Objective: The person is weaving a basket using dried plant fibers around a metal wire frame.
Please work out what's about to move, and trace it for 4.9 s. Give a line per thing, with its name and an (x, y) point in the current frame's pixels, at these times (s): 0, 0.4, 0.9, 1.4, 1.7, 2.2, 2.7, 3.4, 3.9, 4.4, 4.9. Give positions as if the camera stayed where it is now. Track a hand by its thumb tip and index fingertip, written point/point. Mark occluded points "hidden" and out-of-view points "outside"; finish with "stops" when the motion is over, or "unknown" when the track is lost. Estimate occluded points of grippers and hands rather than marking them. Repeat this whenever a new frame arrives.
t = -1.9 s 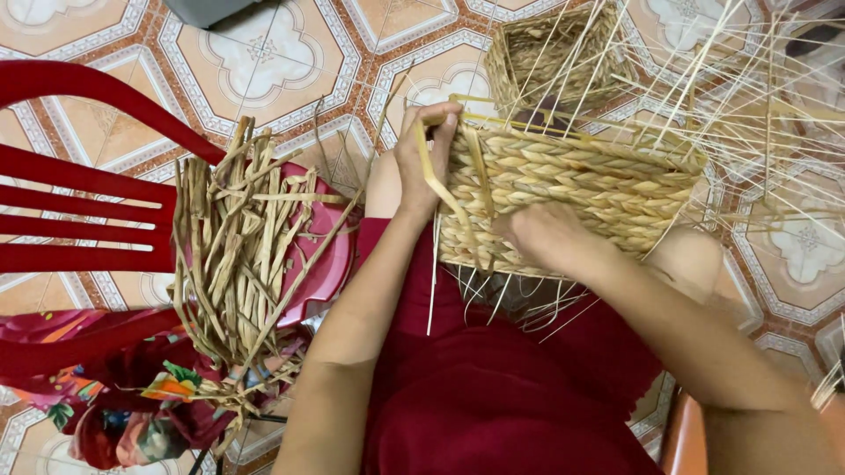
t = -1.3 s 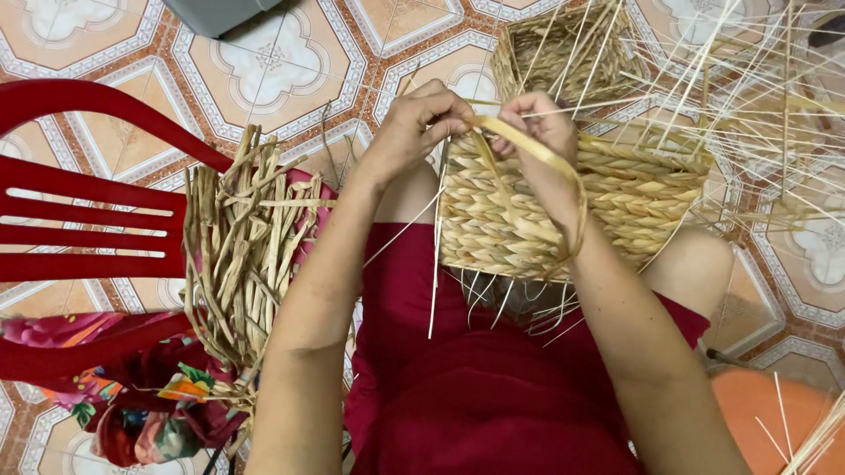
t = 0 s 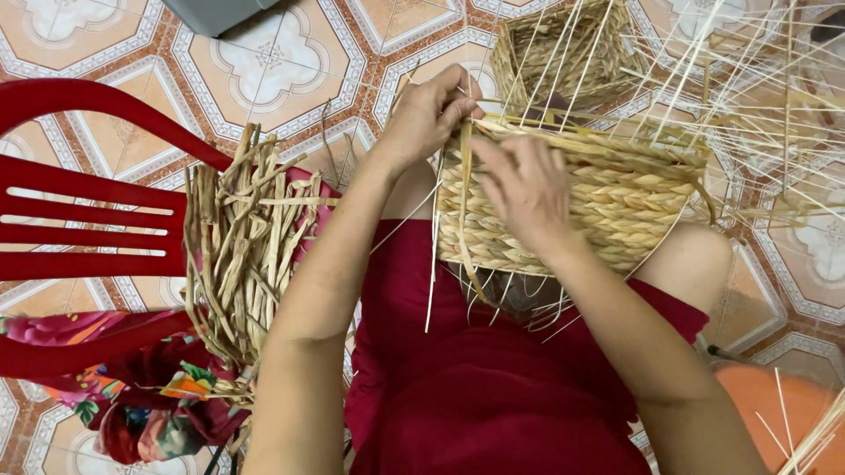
long dried fiber strand: (607, 140) (623, 151) (625, 149) (565, 189) (565, 185) (555, 187) (631, 87) (616, 89) (593, 151) (612, 154) (628, 172)
shorter dried fiber strand: (465, 205) (584, 153) (568, 99) (573, 137) (604, 163) (613, 152) (565, 139) (536, 182) (540, 179) (545, 176) (632, 155)
left hand: (474, 98)/(477, 104) (491, 129)/(487, 125) (486, 105)/(477, 110) (512, 132)/(515, 114) (500, 100)/(503, 119) (495, 109)/(491, 91) (503, 109)/(494, 110) (514, 117)/(506, 115) (494, 126)/(497, 116) (507, 127)/(508, 100) (532, 146)/(534, 130)
right hand: (479, 175)/(474, 148) (528, 124)/(523, 118) (513, 116)/(506, 122) (567, 146)/(571, 134) (616, 172)/(625, 182) (552, 195)/(563, 180) (547, 140)/(543, 132) (596, 124)/(571, 106) (563, 154)/(580, 160) (587, 172)/(598, 172) (681, 169)/(678, 163)

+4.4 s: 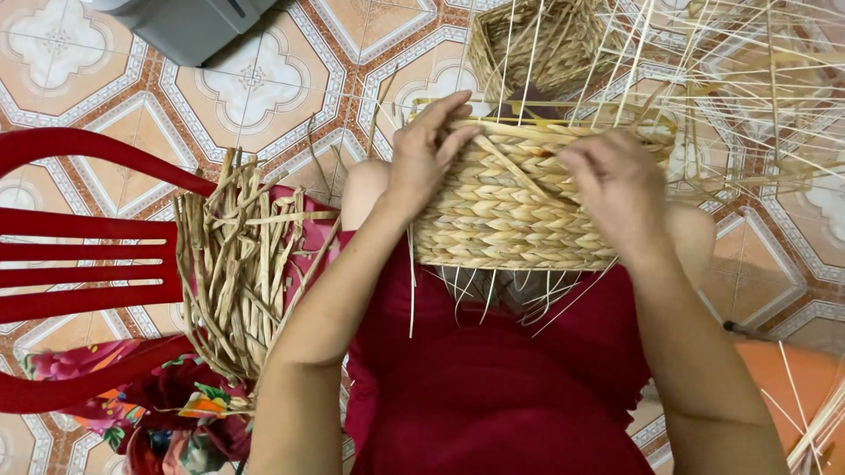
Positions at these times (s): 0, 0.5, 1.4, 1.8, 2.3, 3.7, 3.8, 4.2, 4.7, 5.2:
long dried fiber strand: (581, 137) (597, 153) (533, 205) (535, 185) (537, 175) (612, 64) (613, 119) (586, 143) (576, 136) (593, 157)
shorter dried fiber strand: (515, 169) (597, 136) (565, 131) (559, 128) (557, 132) (529, 178) (523, 174) (532, 184) (527, 178) (587, 168)
left hand: (471, 125)/(467, 99) (499, 141)/(498, 124) (497, 112)/(494, 118) (503, 133)/(508, 128) (481, 109)/(481, 92) (506, 108)/(503, 116) (515, 122)/(508, 127) (528, 134)/(532, 128) (491, 130)/(482, 114) (508, 144)/(529, 116)
right hand: (558, 159)/(571, 157) (647, 144)/(644, 138) (567, 134)/(552, 139) (559, 138)/(561, 115) (548, 158)/(580, 173) (571, 125)/(555, 128) (558, 134)/(531, 131) (555, 149)/(566, 145) (570, 147)/(584, 141) (653, 189)/(661, 186)

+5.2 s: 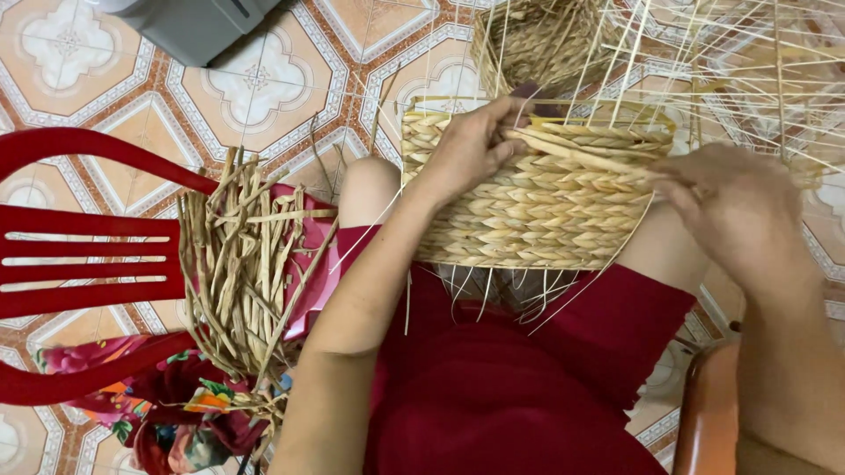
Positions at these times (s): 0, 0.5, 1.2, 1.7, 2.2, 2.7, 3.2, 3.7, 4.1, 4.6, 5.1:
partly woven basket on wire frame: (531, 190) (524, 195) (521, 193) (524, 196) (525, 200) (523, 197) (525, 200) (520, 196) (519, 193) (514, 191) (513, 186)
long dried fiber strand: (594, 148) (571, 172) (549, 174) (583, 182) (584, 182) (580, 176) (579, 180) (585, 159) (594, 165) stops
shorter dried fiber strand: (588, 160) (591, 162) (539, 146) (547, 137) (532, 142) (506, 152) (523, 138) (528, 129) (547, 129) hidden hidden
left hand: (507, 136)/(528, 107) (510, 160)/(510, 153) (513, 158)/(512, 138) (512, 154)/(510, 145) (508, 170)/(504, 160) (507, 166)/(506, 145) (507, 138)/(499, 130) (491, 131)/(484, 119) (538, 110)/(547, 102) (570, 129)/(572, 123) (554, 119)/(563, 106)
right hand: (655, 180)/(663, 177) (584, 136)/(580, 129) (518, 136)/(525, 128) (550, 120)/(543, 119) (537, 129)/(528, 135) (568, 112)/(577, 107) (593, 103)/(569, 96) (564, 123)/(566, 123) (581, 124)/(567, 125) (579, 125)/(558, 118) (577, 118)/(561, 110)

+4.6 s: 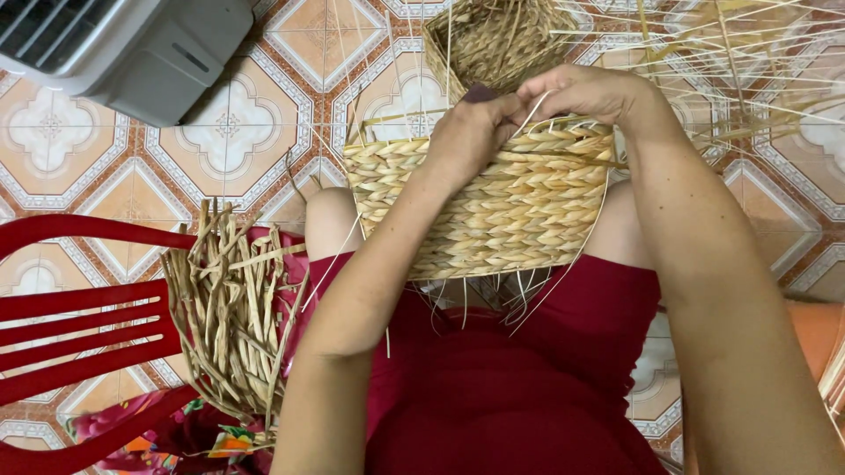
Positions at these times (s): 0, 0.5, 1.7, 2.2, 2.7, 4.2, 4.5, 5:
partly woven basket on wire frame: (481, 195) (479, 191) (475, 192) (475, 195) (470, 198) (469, 194) (464, 197) (470, 195)
long dried fiber strand: (554, 158) (553, 154) (531, 166) (557, 181) (556, 163) (539, 191) (609, 117) (588, 59)
shorter dried fiber strand: hidden hidden (463, 142) (472, 175) (488, 194) (535, 128) (521, 133) (517, 138)
left hand: (520, 127)/(521, 120) (504, 119)/(511, 104) (404, 109)/(418, 111) (571, 210)/(601, 203) (456, 169)/(473, 133) (492, 118)/(496, 117) (506, 134)/(507, 124) (505, 109)/(501, 113)
right hand: (532, 119)/(512, 115) (529, 112)/(513, 106) (560, 176)/(559, 161) (540, 173)/(508, 144) (526, 238)/(507, 227) (540, 147)/(547, 133) (542, 137)/(533, 133) (544, 107)/(540, 110)

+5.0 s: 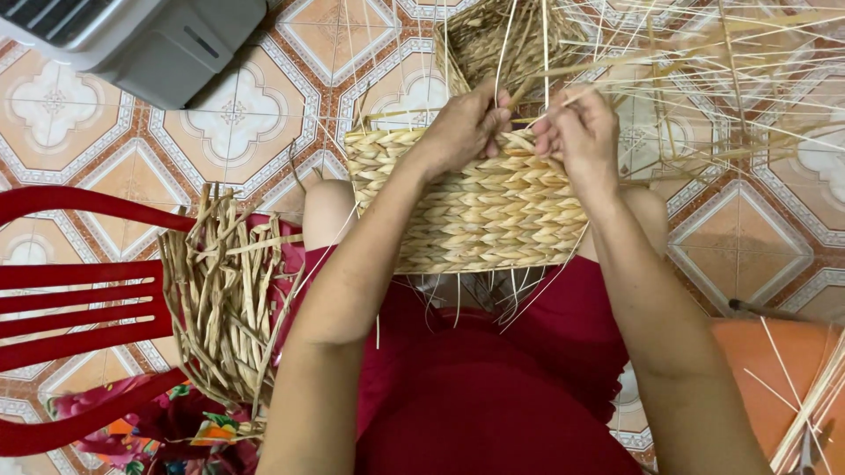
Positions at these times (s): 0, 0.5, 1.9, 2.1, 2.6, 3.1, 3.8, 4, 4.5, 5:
partly woven basket on wire frame: (473, 194) (470, 194) (471, 196) (470, 194) (463, 193) (462, 192) (462, 198) (458, 197) stops
long dried fiber strand: (594, 66) (588, 133) (598, 122) (573, 62) (589, 132) (594, 136) (602, 89) (608, 96) (618, 102) (593, 131)
shorter dried fiber strand: (522, 140) (545, 152) (505, 54) (545, 150) (568, 182) (550, 150) (542, 51) (551, 146) (565, 181) (570, 176)
left hand: (511, 111)/(507, 115) (527, 131)/(527, 121) (532, 123)/(529, 125) (534, 111)/(526, 119) (545, 128)/(539, 121) (529, 122)/(526, 94) (548, 123)/(539, 117) (539, 108)/(534, 107) (548, 117)/(545, 115) (531, 104)/(526, 97)
right hand: (549, 111)/(545, 114) (559, 138)/(571, 128) (545, 113)/(538, 114) (579, 123)/(570, 123) (573, 140)/(587, 134) (567, 163)/(584, 157) (559, 118)/(560, 113) (568, 120)/(565, 115) (587, 115)/(594, 82) (601, 127)/(604, 122)

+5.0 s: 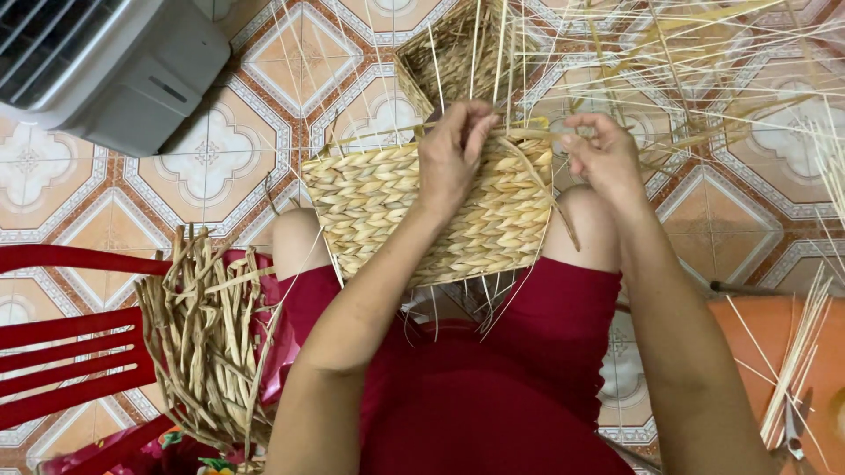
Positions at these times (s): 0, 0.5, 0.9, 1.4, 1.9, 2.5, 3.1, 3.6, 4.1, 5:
long dried fiber strand: (561, 136) (578, 135) (575, 106) (541, 66) (581, 126) (585, 125) (559, 116) (546, 128) (539, 130) (566, 104)
shorter dried fiber strand: (539, 181) (538, 142) (488, 70) (538, 150) (557, 165) (544, 147) (535, 128) (527, 134) (524, 134) (555, 145)
left hand: (495, 116)/(490, 109) (509, 111)/(515, 102) (516, 120)/(511, 123) (513, 109)/(511, 113) (536, 128)/(533, 119) (527, 121)/(530, 86) (532, 135)/(526, 125) (528, 143)/(520, 136) (519, 143)/(516, 135) (527, 111)/(504, 112)
right hand: (568, 131)/(570, 127) (555, 158)/(557, 158) (549, 125)/(550, 115) (568, 102)/(565, 101) (555, 130)/(557, 125) (563, 153)/(568, 150) (565, 109)/(564, 105) (550, 117)/(548, 117) (545, 128)/(535, 122) (606, 91)/(602, 95)

